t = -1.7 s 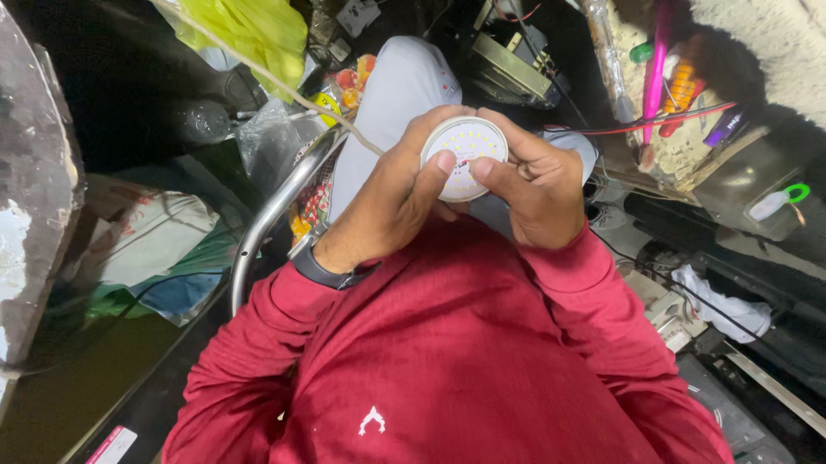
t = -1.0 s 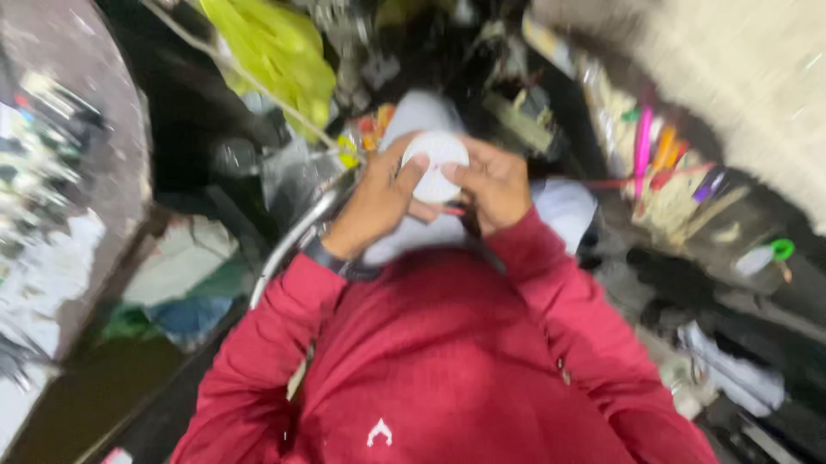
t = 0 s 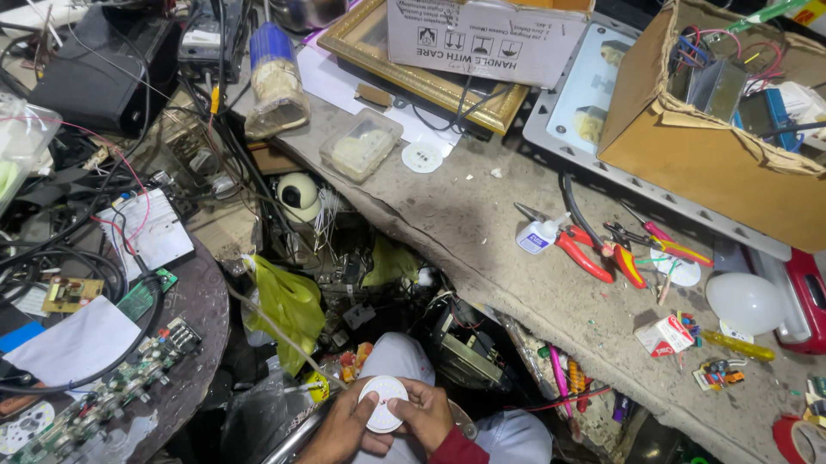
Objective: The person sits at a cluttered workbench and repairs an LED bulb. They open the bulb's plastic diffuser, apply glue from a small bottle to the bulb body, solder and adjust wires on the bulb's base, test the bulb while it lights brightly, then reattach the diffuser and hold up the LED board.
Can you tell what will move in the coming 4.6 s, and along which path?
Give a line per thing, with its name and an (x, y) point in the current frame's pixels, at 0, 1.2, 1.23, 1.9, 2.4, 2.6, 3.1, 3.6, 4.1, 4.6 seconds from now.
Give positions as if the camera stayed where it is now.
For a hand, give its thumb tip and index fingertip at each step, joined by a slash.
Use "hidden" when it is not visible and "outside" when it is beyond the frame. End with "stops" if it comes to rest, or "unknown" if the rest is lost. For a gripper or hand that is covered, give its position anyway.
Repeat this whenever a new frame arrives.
left hand: (379, 389)/(390, 381) (384, 382)/(395, 367) (383, 384)/(393, 370) (378, 388)/(388, 375) (378, 389)/(388, 376) (379, 387)/(387, 375) (382, 386)/(392, 369) stops

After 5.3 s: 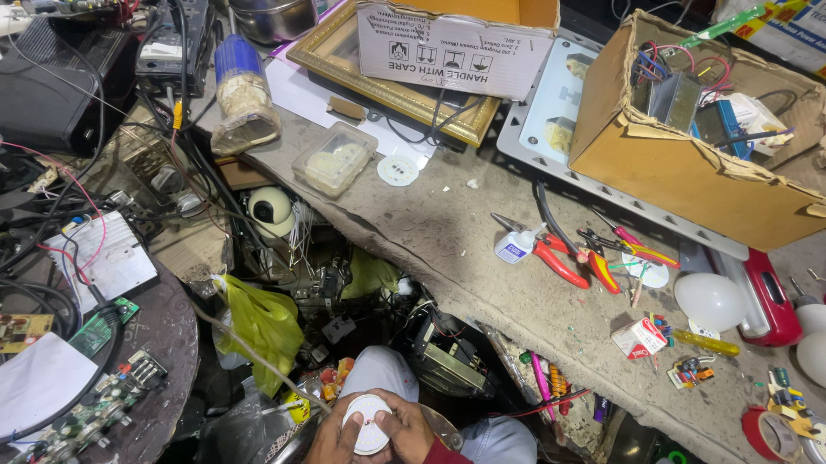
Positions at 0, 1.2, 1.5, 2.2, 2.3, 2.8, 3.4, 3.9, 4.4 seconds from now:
left hand: (366, 400)/(373, 380) (364, 400)/(372, 385) (362, 405)/(369, 389) (364, 400)/(370, 388) (367, 412)/(370, 387) (369, 416)/(373, 385) (367, 427)/(368, 394) (369, 426)/(369, 391) (373, 421)/(374, 389)
right hand: (374, 411)/(362, 391) (375, 409)/(361, 393) (376, 410)/(361, 394) (376, 405)/(364, 386) (379, 407)/(367, 388) (376, 403)/(365, 385) (372, 393)/(354, 389) (373, 392)/(355, 389) (372, 384)/(352, 384)

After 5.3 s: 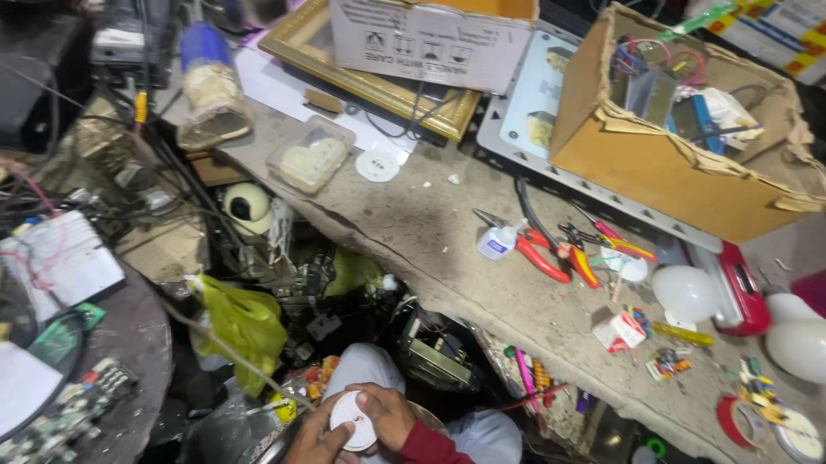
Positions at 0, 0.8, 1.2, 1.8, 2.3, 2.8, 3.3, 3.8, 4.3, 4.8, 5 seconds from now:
white LED bulb body with round LED board: (354, 420) (356, 417) (355, 417) (357, 416) (357, 414) (377, 384) (378, 379) (381, 395) (378, 397) (376, 407) (375, 411)
left hand: (360, 416)/(363, 385) (359, 415)/(361, 382) (359, 419)/(360, 388) (361, 414)/(361, 383) (359, 412)/(355, 384) (373, 396)/(361, 349) (375, 393)/(371, 344) (382, 413)/(363, 337) (374, 410)/(328, 330) (380, 422)/(355, 371) (372, 419)/(355, 371)
right hand: (359, 392)/(344, 391) (354, 387)/(341, 386) (354, 387)/(341, 385) (354, 385)/(340, 383) (353, 379)/(337, 380) (403, 345)/(369, 352) (410, 348)/(377, 343) (388, 362)/(366, 341) (394, 362)/(367, 358) (401, 370)/(368, 372) (405, 374)/(367, 374)

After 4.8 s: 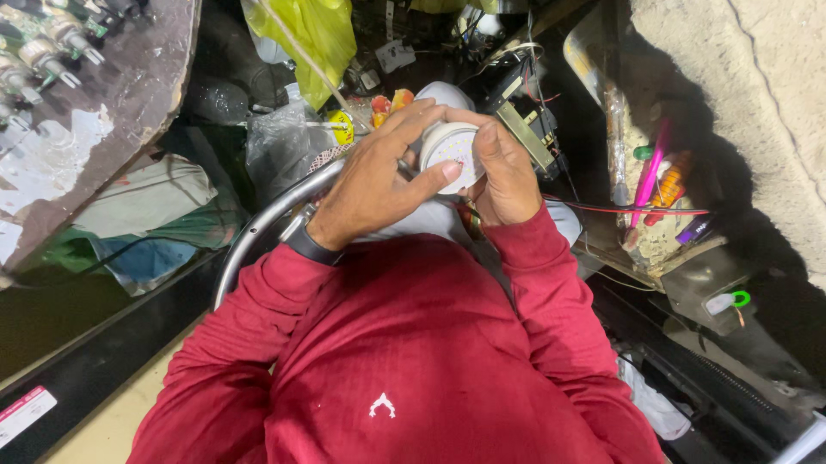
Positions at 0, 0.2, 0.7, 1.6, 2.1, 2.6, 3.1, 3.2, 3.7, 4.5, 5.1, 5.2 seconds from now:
white LED bulb body with round LED board: (452, 157) (450, 160) (483, 149) (432, 233) (436, 227) (441, 230) (436, 225) (437, 228) (442, 185) (418, 212) (421, 209) (425, 210)
left hand: (453, 173)/(438, 108) (446, 168)/(439, 108) (476, 176)/(474, 101) (439, 239)/(450, 192) (464, 237)/(449, 199) (456, 239)/(448, 205) (458, 213)/(452, 187) (454, 214)/(460, 192) (437, 178)/(453, 149) (415, 201)/(418, 180) (420, 205)/(420, 184) (424, 203)/(428, 183)
right hand: (496, 125)/(450, 116) (499, 131)/(448, 118) (544, 137)/(485, 101) (443, 216)/(419, 207) (448, 236)/(432, 215) (452, 232)/(435, 217) (443, 222)/(425, 195) (458, 190)/(428, 193) (487, 175)/(447, 156) (431, 198)/(418, 187) (428, 198)/(417, 185) (438, 200)/(427, 189)

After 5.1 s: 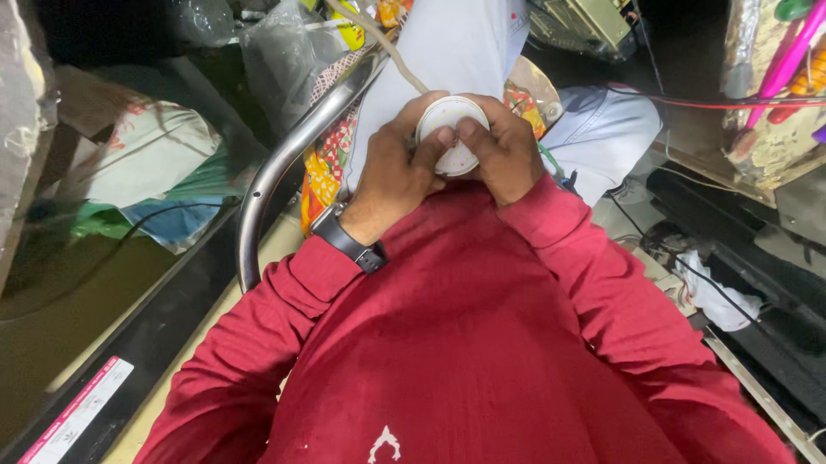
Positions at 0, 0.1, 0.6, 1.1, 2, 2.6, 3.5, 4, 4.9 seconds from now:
left hand: (450, 131)/(449, 101) (454, 129)/(458, 99) (450, 136)/(450, 103) (444, 135)/(446, 99) (450, 143)/(450, 107) (446, 140)/(454, 108) (456, 150)/(457, 101) (440, 132)/(448, 106) (470, 56)/(466, 79)
right hand: (460, 119)/(445, 101) (472, 121)/(457, 104) (459, 159)/(460, 112) (446, 157)/(451, 103) (471, 136)/(452, 115) (479, 125)/(457, 110) (500, 40)/(463, 71) (493, 34)/(453, 89) (436, 47)/(433, 61)

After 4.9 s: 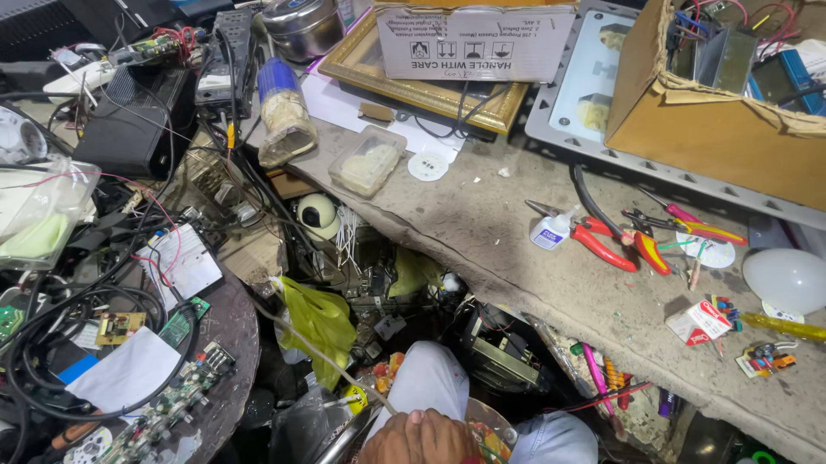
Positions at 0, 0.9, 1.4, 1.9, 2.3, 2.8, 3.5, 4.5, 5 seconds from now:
white LED bulb body with round LED board: hidden hidden hidden hidden (414, 459) outside outside (443, 414) (411, 426)
left hand: (438, 402)/(441, 420) (445, 406)/(445, 420) (447, 405)/(448, 416) (413, 395)/(413, 398) (403, 396)/(400, 385) outside/(392, 423) outside/(394, 424) outside/(421, 373) outside/(409, 387)
right hand: (414, 399)/(415, 410) (410, 417)/(407, 412) (414, 418)/(409, 406) (409, 396)/(408, 392) (413, 391)/(427, 372) (395, 390)/(396, 387) (412, 374)/(398, 383) (497, 408)/(451, 387) (684, 423)/(705, 386)

